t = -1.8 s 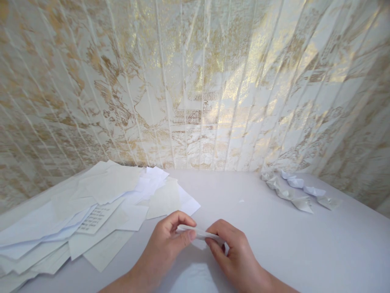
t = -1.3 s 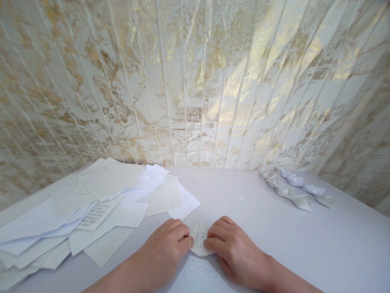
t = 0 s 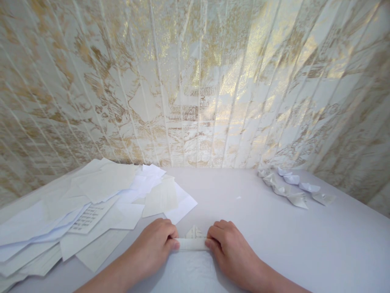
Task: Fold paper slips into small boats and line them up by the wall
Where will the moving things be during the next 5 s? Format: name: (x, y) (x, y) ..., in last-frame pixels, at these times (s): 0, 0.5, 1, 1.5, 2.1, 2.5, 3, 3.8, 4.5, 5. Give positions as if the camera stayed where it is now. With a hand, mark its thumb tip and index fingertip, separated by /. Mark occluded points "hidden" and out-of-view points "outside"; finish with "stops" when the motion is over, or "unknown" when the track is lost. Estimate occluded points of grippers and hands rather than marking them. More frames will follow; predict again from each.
folded white paper slip with writing: (193, 240) (192, 241) (194, 241) (195, 241) (199, 240) (193, 238) (191, 242) (199, 225) (202, 233) (197, 239)
left hand: (174, 242)/(174, 253) (169, 247)/(172, 251) (182, 240)/(176, 250) (181, 241)/(179, 248) (193, 254)/(203, 248) (184, 254)/(198, 255) (146, 248)/(171, 260) (195, 235)/(197, 214) (205, 231)/(201, 218) (207, 243)/(199, 237)
right hand: (210, 237)/(211, 250) (210, 238)/(212, 248) (210, 238)/(212, 248) (212, 239)/(215, 248) (217, 238)/(218, 240) (209, 243)/(204, 251) (211, 245)/(206, 250) (208, 235)/(210, 221) (204, 232)/(206, 221) (201, 238)/(207, 243)

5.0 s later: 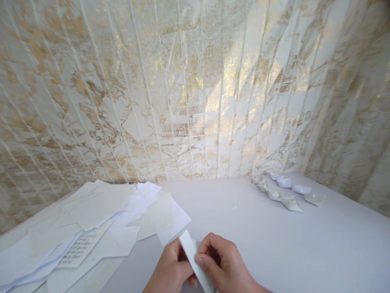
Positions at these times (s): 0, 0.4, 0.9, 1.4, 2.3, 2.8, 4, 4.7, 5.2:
folded white paper slip with writing: (194, 259) (200, 254) (200, 258) (199, 261) (199, 260) (198, 255) (203, 274) (200, 272) (199, 270)
left hand: (205, 262)/(196, 257) (202, 257)/(196, 258) (205, 261)/(198, 263) (203, 260)/(200, 263) (202, 260)/(200, 261) (190, 257)/(199, 236) (197, 261)/(196, 265) (198, 250)/(193, 259) (189, 259)/(197, 266)
right hand: (198, 257)/(205, 262) (198, 249)/(205, 258) (196, 254)/(205, 262) (197, 250)/(203, 261) (198, 247)/(204, 261) (203, 255)/(210, 262) (214, 263)/(204, 268) (208, 256)/(205, 268) (210, 261)/(202, 267)

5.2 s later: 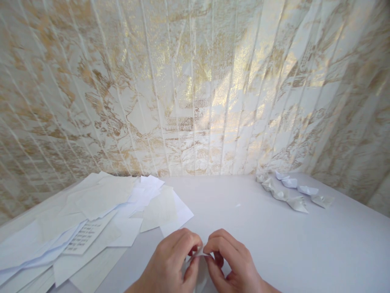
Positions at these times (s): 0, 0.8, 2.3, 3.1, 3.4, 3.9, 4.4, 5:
folded white paper slip with writing: (202, 265) (200, 240) (203, 275) (198, 269) (203, 266) (198, 255) (200, 238) (189, 255)
left hand: (192, 252)/(200, 260) (190, 238)/(187, 247) (204, 254)/(200, 264) (200, 248)/(197, 248) (198, 254)/(199, 259) (190, 243)/(196, 249) (189, 233)/(186, 245) (188, 230)/(184, 239)
right hand: (213, 256)/(205, 262) (217, 244)/(209, 230) (214, 261)/(203, 268) (211, 258)/(203, 264) (211, 253)/(209, 259) (205, 265)/(200, 236) (210, 251)/(204, 230) (198, 270)/(192, 268)

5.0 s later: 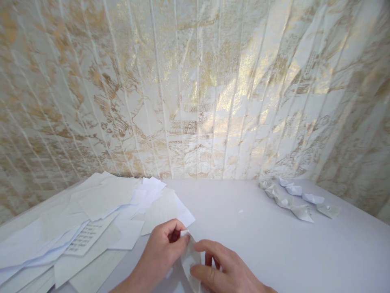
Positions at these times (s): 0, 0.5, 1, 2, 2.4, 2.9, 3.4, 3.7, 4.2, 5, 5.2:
folded white paper slip with writing: (191, 261) (197, 265) (204, 248) (203, 252) (203, 256) (203, 257) (200, 253) (201, 250) (201, 253) (209, 273) (208, 262)
left hand: (190, 235)/(186, 244) (202, 248)/(200, 268) (203, 256)/(204, 257) (199, 248)/(186, 255) (207, 248)/(206, 251) (202, 245)/(203, 255) (199, 239)/(194, 252) (197, 239)/(192, 252) (198, 239)/(190, 253) (208, 256)/(201, 269) (200, 251)/(195, 259)
right hand: (200, 277)/(193, 275) (203, 266)/(207, 270) (213, 243)/(217, 257) (211, 250)/(217, 266) (213, 255)/(218, 271) (211, 254)/(215, 268) (209, 252)/(213, 258) (210, 252)/(211, 242) (210, 247)/(212, 261) (213, 249)/(218, 264) (217, 243)/(220, 258)

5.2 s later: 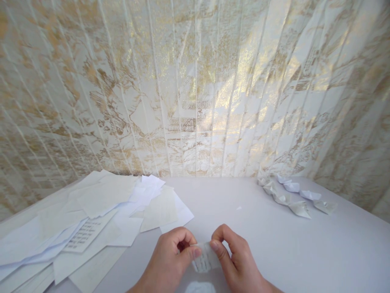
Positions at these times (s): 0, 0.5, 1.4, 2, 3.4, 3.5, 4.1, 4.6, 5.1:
folded white paper slip with writing: (205, 257) (200, 256) (205, 236) (205, 233) (201, 235) (201, 235) (204, 241) stops
left hand: (198, 247)/(193, 255) (200, 237)/(193, 246) (192, 226)/(194, 244) (197, 238)/(198, 246) (193, 231)/(196, 223) (192, 233)/(196, 224) (195, 239)/(199, 230) (194, 242)/(202, 232) (195, 238)/(202, 228)
right hand: (214, 239)/(218, 254) (208, 242)/(216, 260) (215, 226)/(221, 244) (214, 224)/(217, 242) (210, 229)/(216, 248) (209, 231)/(215, 250) (208, 233)/(204, 252) (206, 233)/(205, 259) (209, 229)/(201, 253)

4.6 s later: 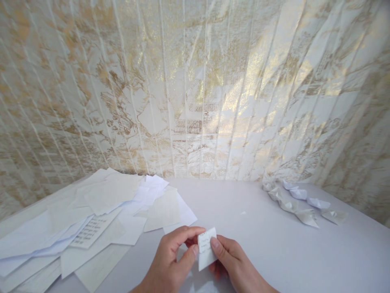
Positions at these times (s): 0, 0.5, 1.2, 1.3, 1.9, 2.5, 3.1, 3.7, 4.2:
folded white paper slip with writing: (207, 247) (206, 245) (205, 249) (205, 248) (205, 249) (204, 252) (195, 253) (197, 249) (199, 243)
left hand: (199, 246)/(207, 236) (199, 242)/(206, 231) (197, 240)/(202, 240) (196, 240)/(200, 242) (193, 241)/(196, 252) (197, 239)/(195, 250) (193, 231)/(183, 250) (198, 241)/(194, 227) (200, 251)/(201, 235)
right hand: (211, 237)/(208, 264) (214, 233)/(205, 257) (209, 241)/(209, 266) (209, 243)/(210, 266) (209, 249)/(212, 275) (208, 249)/(214, 276) (199, 252)/(210, 276) (213, 242)/(203, 237) (212, 246)/(208, 239)

